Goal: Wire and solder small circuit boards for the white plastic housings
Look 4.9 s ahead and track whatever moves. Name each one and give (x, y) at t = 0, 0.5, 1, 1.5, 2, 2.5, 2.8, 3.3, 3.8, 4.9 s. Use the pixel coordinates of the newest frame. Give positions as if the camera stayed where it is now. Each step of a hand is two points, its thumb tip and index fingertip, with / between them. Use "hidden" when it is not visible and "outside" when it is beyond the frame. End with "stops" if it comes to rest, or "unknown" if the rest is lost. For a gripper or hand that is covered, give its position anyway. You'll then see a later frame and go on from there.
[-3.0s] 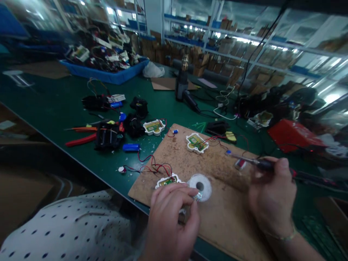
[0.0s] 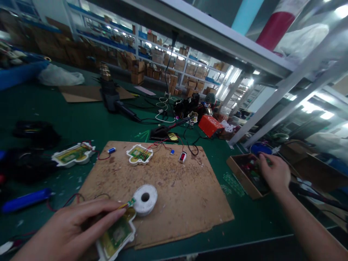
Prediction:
white housing with circuit board and wired battery: hidden (111, 212) (117, 208) (118, 203) (117, 201) (119, 199) (119, 199) (120, 199) (121, 200) (123, 198)
black heat-shrink sleeve: hidden (169, 164) (127, 167) (134, 163) (135, 160) (136, 160) (135, 162) (129, 170) (127, 174) hidden
right hand: (259, 157)/(260, 154) (170, 157)/(169, 157) (128, 165)/(130, 161) (136, 159)/(132, 159) (136, 156)/(132, 157) (136, 157)/(132, 158) (134, 160)/(132, 159) (130, 170)/(130, 163) (128, 180)/(129, 170) (124, 187)/(128, 178)

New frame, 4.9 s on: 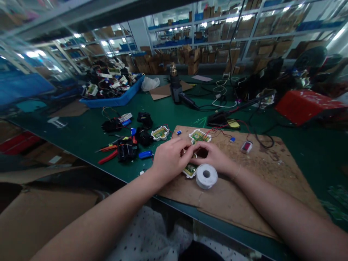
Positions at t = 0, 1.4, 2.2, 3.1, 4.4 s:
white housing with circuit board and wired battery: (189, 169) hidden (228, 170) (218, 166) (222, 167)
white solder wire spool: (206, 176) (206, 176) (206, 176) (212, 185) (211, 183)
black plastic housing with thin wires: (127, 151) (127, 151) (127, 151) (127, 151) (144, 163)

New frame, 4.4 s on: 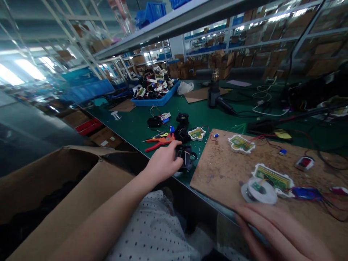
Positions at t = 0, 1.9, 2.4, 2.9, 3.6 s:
soldering iron: (298, 117) (298, 117) (298, 117) (298, 117) (305, 112)
black plastic housing with thin wires: (184, 158) (220, 178) (231, 174) (224, 175) (230, 166)
left hand: (178, 157)/(180, 144) (211, 171)/(214, 160) (229, 205)/(249, 205) (248, 216)/(249, 221) (242, 190)/(246, 195)

